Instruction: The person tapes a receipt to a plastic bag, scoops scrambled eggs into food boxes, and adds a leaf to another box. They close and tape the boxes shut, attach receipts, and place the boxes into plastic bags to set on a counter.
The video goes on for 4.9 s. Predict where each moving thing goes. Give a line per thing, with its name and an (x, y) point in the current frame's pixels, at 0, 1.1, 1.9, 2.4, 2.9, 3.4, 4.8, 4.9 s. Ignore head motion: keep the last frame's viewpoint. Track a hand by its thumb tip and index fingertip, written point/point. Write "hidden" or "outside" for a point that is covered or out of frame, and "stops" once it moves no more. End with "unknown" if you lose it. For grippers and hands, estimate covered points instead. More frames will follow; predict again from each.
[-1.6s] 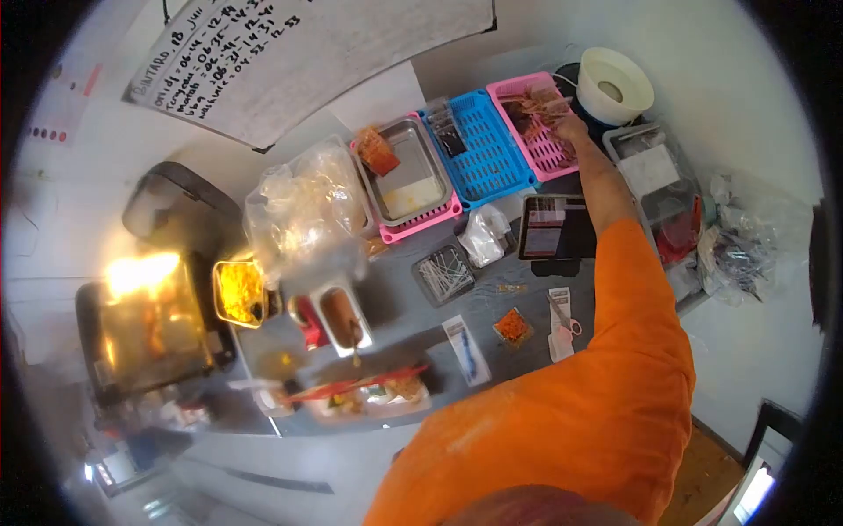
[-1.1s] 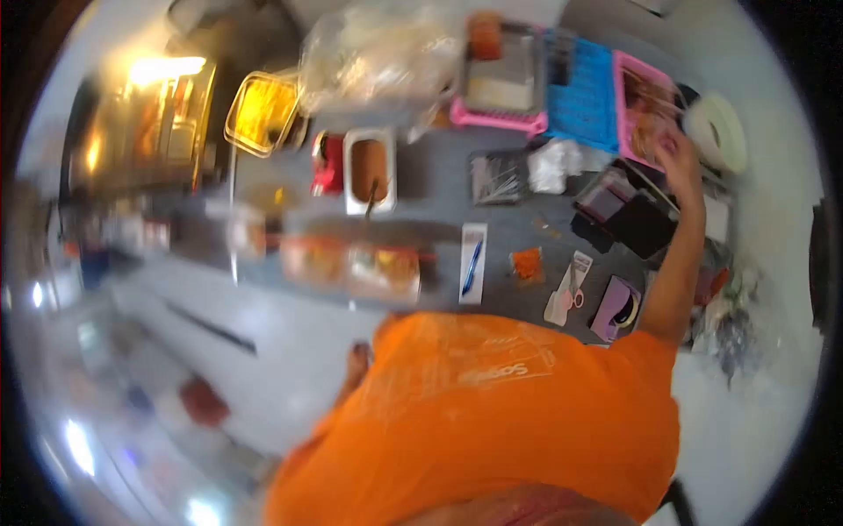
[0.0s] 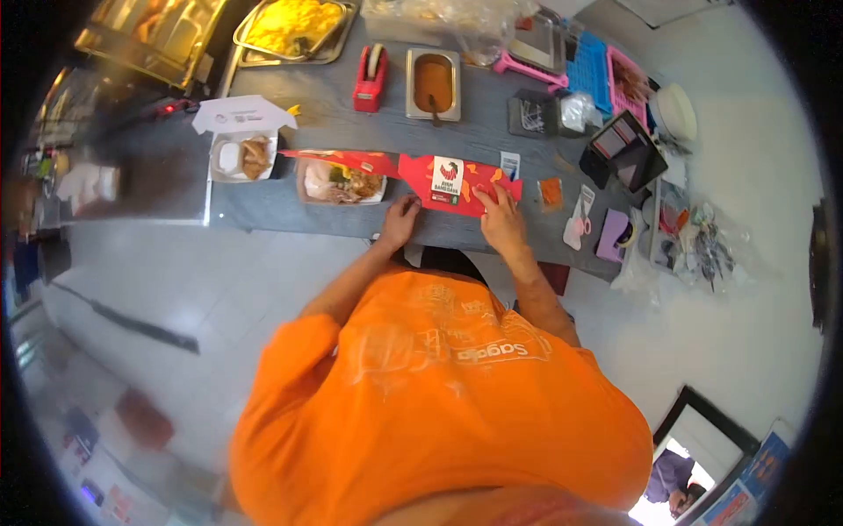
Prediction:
red food box: (457, 185) (460, 188) (456, 183) (457, 189) (455, 198) (456, 191) (474, 162) (474, 162)
left hand: (421, 209)/(415, 197) (427, 183)/(422, 182) (421, 186)/(413, 182) (425, 190)/(419, 185) (428, 205)/(414, 188) (441, 222)/(468, 197) (322, 186)/(312, 182) (315, 188)/(307, 182)
right hand: (487, 214)/(477, 189) (502, 179)/(497, 169) (498, 189)/(499, 188) (496, 180)/(493, 176) (494, 194)/(496, 185) (492, 218)/(484, 202) (373, 182)/(381, 167) (380, 173)/(385, 166)

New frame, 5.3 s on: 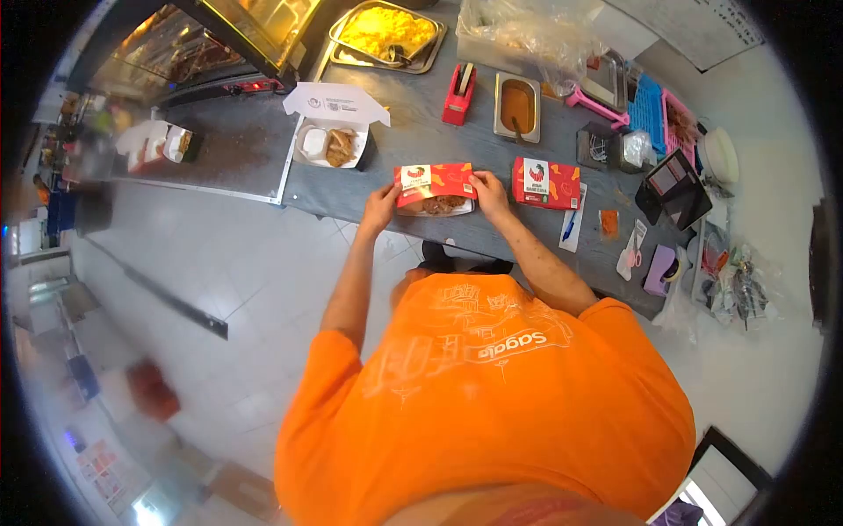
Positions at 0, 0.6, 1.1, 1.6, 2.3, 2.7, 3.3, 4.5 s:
red food box: (436, 187) (435, 184) (437, 181) (416, 165) (414, 164) (422, 165) (432, 164) (444, 164)
left hand: (398, 185)/(398, 186) (416, 209)/(438, 188) (429, 216)/(439, 189) (430, 204)/(421, 177) (432, 203)/(422, 177) (419, 181)/(404, 173) (439, 203)/(430, 182) (431, 208)/(433, 184)
right hand: (470, 177)/(471, 175) (468, 212)/(459, 193) (451, 133)/(453, 126) (458, 119)/(462, 121) (453, 188)/(458, 185) (457, 96)/(457, 100) (460, 149)/(459, 152) (441, 198)/(459, 185)

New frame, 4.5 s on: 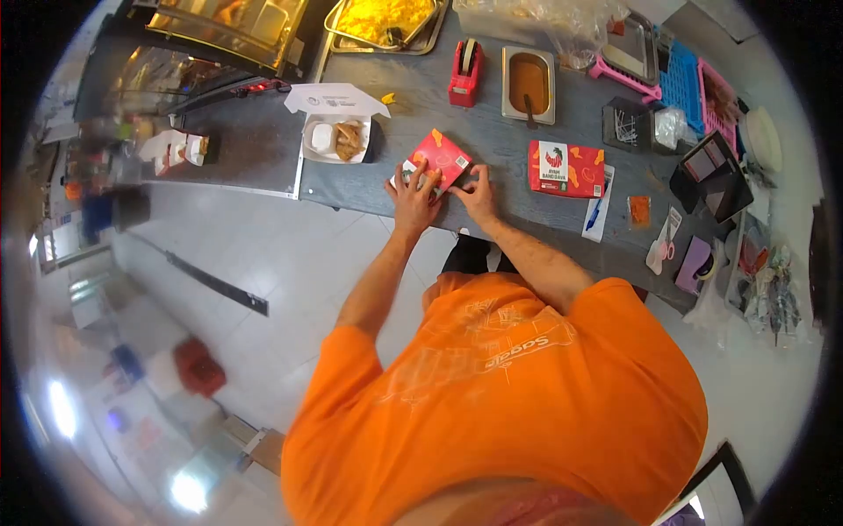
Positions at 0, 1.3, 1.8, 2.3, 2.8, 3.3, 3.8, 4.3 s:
red food box: (566, 170) (565, 195) (446, 166) (478, 199) (551, 205) stops
red food box: (433, 164) (493, 194) (493, 194) hidden hidden hidden hidden hidden
white paper receipt: (598, 204) (598, 204) (598, 204) (598, 204) (618, 195) (646, 242) (668, 270) (565, 210)
left hand: (441, 199)/(439, 175) (555, 217)/(575, 183) (451, 201)/(439, 151) (483, 188)/(479, 184) (573, 195)/(559, 175) (663, 240)/(663, 237) (678, 268)/(674, 272) (577, 220)/(579, 226)
right hand: (452, 187)/(470, 172) (574, 213)/(569, 216) (453, 183)/(450, 186) (534, 196)/(534, 187) (609, 230)/(612, 235) (707, 294)/(704, 290) (677, 297)/(676, 298) (569, 160)/(568, 156)

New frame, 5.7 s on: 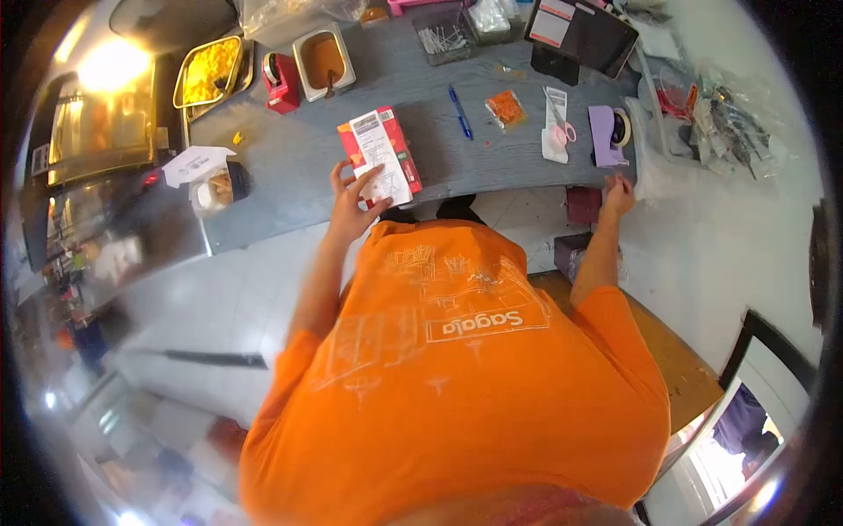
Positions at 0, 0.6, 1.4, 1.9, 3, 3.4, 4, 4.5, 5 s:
red food box: (379, 156) (379, 156) (386, 123) (388, 130) stops
white paper receipt: (381, 159) (387, 155) (360, 130) (386, 130) stops
clear pack of white packets: (493, 14) (493, 14) (488, 17) (509, 20) (492, 14) stops
dark sauce packet: hidden hidden outside outside outside outside outside outside (224, 170)
left hand: (387, 202)/(379, 169) (384, 205)/(378, 172) (431, 101)/(427, 67) (526, 9)/(524, 13) (376, 127)/(375, 121) (380, 127)/(377, 117) (387, 134)/(370, 118) (359, 109)/(356, 110) (229, 166)/(218, 163)
right hand: (610, 174)/(612, 173) (416, 195)/(426, 195) (497, 5)/(502, 4) (551, 27)/(545, 23) (383, 106)/(379, 103) (385, 106)/(358, 83) outside outside (301, 111)/(304, 101)

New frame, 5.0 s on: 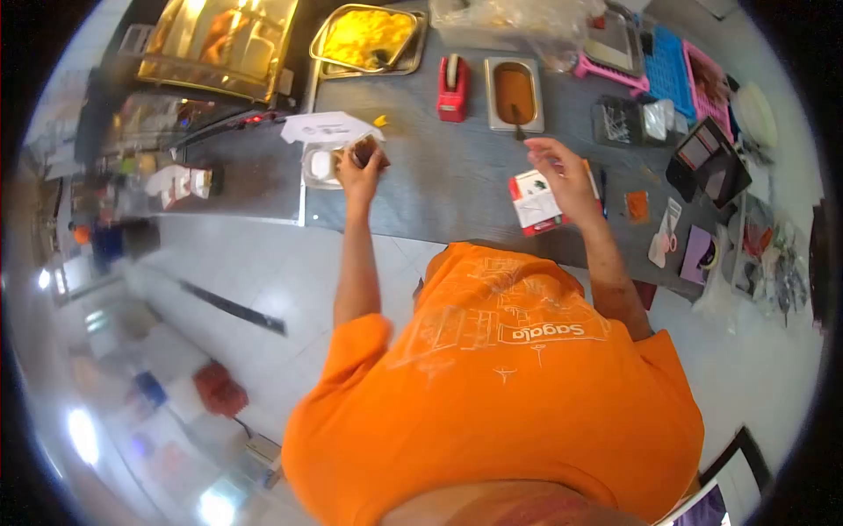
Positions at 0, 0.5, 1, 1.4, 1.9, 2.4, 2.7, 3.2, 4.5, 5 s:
clear plastic carrier bag: hidden hidden hidden (721, 306) (723, 302) (715, 300) (722, 334) (649, 339) (593, 387) (594, 408)
dark sauce packet: (367, 153) (347, 168) stops
left hand: (383, 154)/(369, 144) (295, 112)/(281, 101) (497, 200)/(504, 205) (613, 289)/(605, 287) (621, 338)/(616, 330) (644, 349)/(638, 341) (682, 338)/(682, 322) (637, 308)/(634, 307) (573, 376)/(575, 372) (580, 405)/(581, 402)
right hand: (529, 160)/(527, 147) (463, 224)/(471, 209) (647, 315)/(650, 315) (724, 325)/(727, 324) (727, 296)/(730, 294) (725, 311)/(728, 309) (725, 349)/(723, 332) (671, 361)/(679, 366) (622, 370)/(622, 360) (616, 386)/(619, 375)

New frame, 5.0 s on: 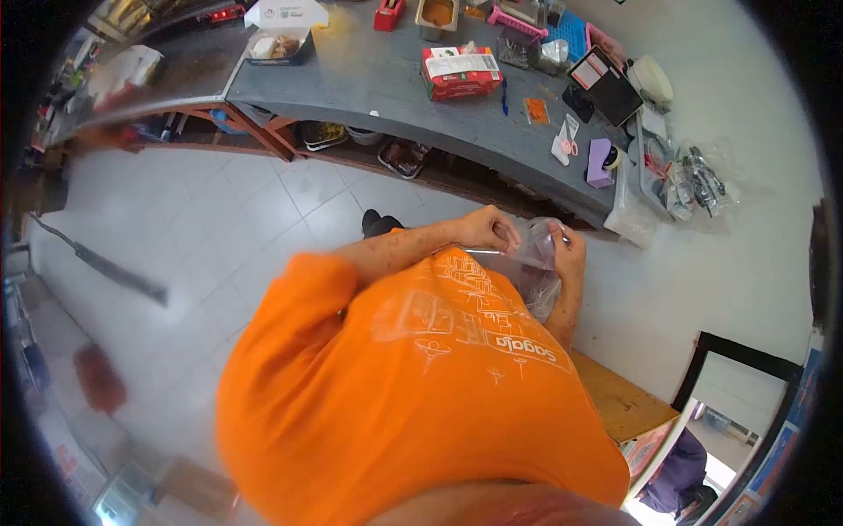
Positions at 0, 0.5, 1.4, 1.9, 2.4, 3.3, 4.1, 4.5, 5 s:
clear plastic carrier bag: (531, 260) (519, 253) (460, 222) (467, 208) (462, 190) (448, 218) (406, 179) (324, 87) (339, 81)
left hand: (514, 246)/(513, 249) (500, 245)/(502, 245) (461, 225)/(462, 229) (458, 201)/(452, 191) (408, 162)/(418, 177) (407, 200)/(404, 195) (318, 187)/(328, 189) (263, 89)/(260, 88) (297, 74)/(296, 80)
right hand: (551, 224)/(549, 223) (536, 221)/(537, 224) (488, 229)/(489, 243) (497, 208)/(502, 216) (520, 196)/(516, 204) (499, 224)/(503, 207) (470, 192)/(452, 185) (400, 70)/(395, 74) (351, 103)/(345, 76)

